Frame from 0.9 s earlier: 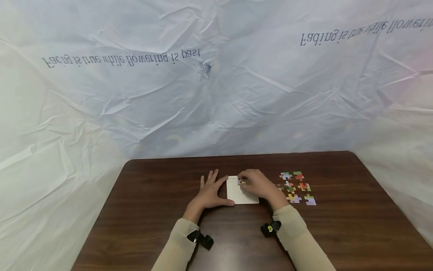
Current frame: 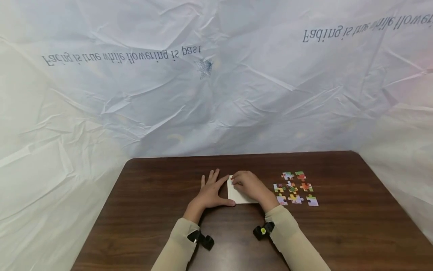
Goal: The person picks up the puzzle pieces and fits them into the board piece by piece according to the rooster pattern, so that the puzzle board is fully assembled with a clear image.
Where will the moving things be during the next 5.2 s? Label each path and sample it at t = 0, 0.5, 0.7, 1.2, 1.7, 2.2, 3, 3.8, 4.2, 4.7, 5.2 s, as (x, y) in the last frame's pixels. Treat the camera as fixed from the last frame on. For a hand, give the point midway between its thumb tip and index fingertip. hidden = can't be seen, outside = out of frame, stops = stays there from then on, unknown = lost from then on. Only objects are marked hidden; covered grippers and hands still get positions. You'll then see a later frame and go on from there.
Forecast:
lilac and blue edge puzzle piece: (288, 175) (288, 175) (288, 175) (288, 175) (288, 175) (287, 176) (286, 176) (280, 173) (261, 176) (246, 180) (241, 182)
right hand: (234, 188) (231, 184) (231, 185) (233, 186) (241, 181) (272, 171) (292, 180) (282, 176) (263, 179) (248, 183) (243, 185)

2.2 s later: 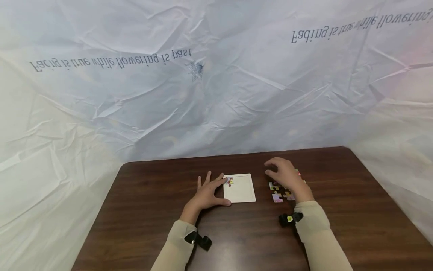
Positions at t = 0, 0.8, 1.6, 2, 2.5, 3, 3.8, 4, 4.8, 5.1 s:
lilac and blue edge puzzle piece: (282, 174) (281, 174) (275, 171) (257, 175) (242, 180) (237, 182) stops
right hand: (267, 170) (287, 178) (277, 174) (259, 178) (244, 183) (239, 185) stops

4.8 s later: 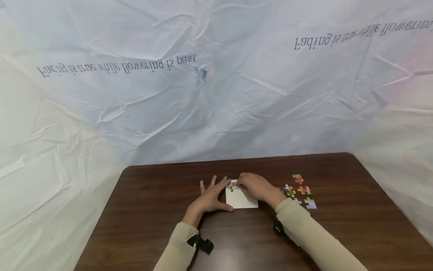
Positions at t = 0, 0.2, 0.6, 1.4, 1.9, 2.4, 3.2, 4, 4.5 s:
green and red corner puzzle piece: (298, 178) (298, 178) (298, 178) (299, 179) (298, 176) (286, 172) (263, 176) (250, 181) (249, 183)
right hand: (240, 189) (240, 189) (264, 172) (301, 181) (298, 180) (286, 175) (262, 178) (249, 183) (248, 186)

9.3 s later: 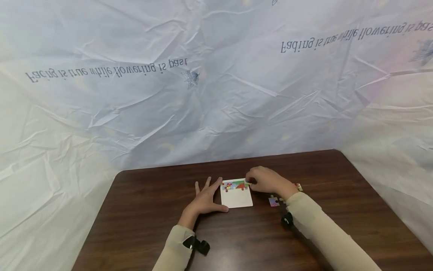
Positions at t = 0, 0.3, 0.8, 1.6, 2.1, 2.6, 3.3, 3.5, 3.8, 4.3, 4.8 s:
green and yellow edge puzzle piece: (248, 184) (240, 187) (231, 190) (226, 193) stops
right hand: (250, 186) (242, 189) (234, 193) (227, 196) (226, 193) (226, 194) (265, 181) (283, 183) stops

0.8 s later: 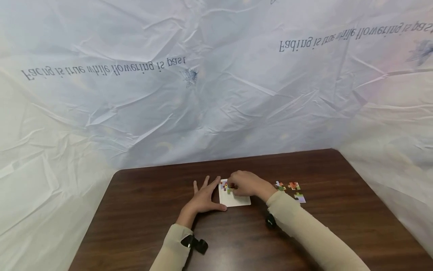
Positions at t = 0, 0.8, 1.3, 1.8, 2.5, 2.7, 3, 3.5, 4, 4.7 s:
right hand: (233, 193) (226, 196) (224, 192) (224, 193) (263, 180) (281, 182) stops

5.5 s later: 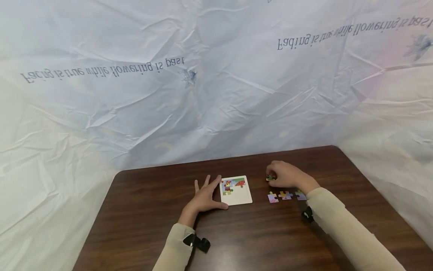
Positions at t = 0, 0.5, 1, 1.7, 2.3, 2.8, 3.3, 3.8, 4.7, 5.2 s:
dark green multicolored puzzle piece: (270, 178) (258, 177) (242, 183) (235, 188) (234, 189) (235, 187) stops
orange and red edge puzzle piece: (294, 182) (294, 182) (294, 182) (294, 182) (294, 182) (294, 182) (294, 182) (294, 178) (291, 176) (278, 173)
right hand: (270, 181) (257, 180) (241, 188) (234, 193) (234, 193) (234, 189) (290, 173) (295, 182) (289, 176) (278, 172)

